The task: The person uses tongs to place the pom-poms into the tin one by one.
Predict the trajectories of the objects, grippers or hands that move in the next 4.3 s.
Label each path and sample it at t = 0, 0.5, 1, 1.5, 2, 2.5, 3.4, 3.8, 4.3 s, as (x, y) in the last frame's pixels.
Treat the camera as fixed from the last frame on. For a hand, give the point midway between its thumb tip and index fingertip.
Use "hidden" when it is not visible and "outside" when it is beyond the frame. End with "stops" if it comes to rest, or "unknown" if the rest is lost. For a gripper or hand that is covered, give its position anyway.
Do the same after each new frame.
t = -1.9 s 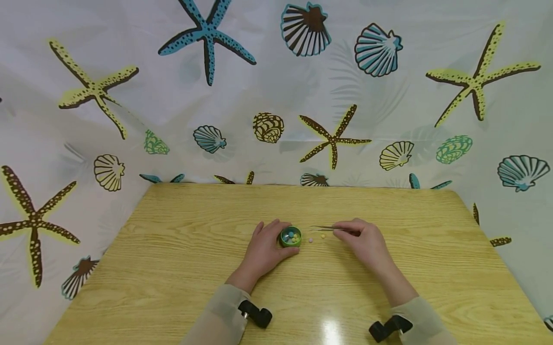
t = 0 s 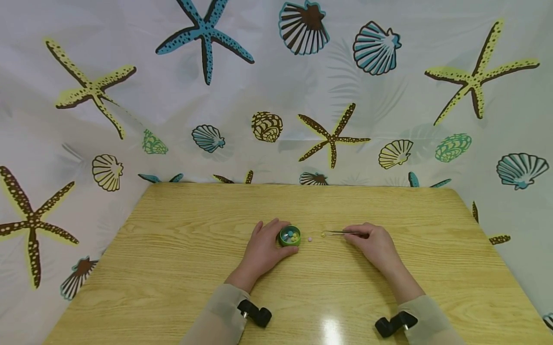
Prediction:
metal tweezers: (345, 232) (347, 233) (347, 233) (345, 227) (340, 224) (330, 223) (314, 229) stops
small yellow pom-pom: (322, 235) (322, 235) (323, 234) (322, 227) (317, 223) (306, 223) (290, 231) (290, 234) hidden
right hand: (323, 227) (324, 228) (324, 228) (324, 223) (320, 220) (311, 219) (296, 223) stops

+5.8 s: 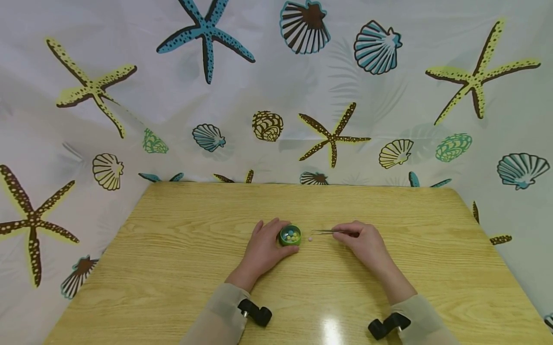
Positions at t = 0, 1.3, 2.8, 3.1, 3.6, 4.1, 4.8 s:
metal tweezers: (333, 231) (334, 236) (330, 227) (325, 227) (316, 229) (314, 231) (319, 229)
small pale lilac pom-pom: (310, 239) (311, 239) (307, 227) (300, 228) (292, 232) (291, 235) hidden
right hand: (313, 226) (313, 231) (311, 223) (306, 222) (298, 224) stops

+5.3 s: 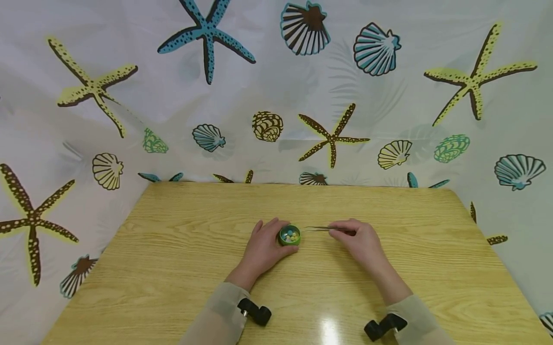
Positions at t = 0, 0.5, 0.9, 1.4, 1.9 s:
metal tweezers: (329, 228) (342, 226) (351, 224) (355, 225) hidden
right hand: (310, 223) (321, 222) (329, 219) (333, 220) unknown

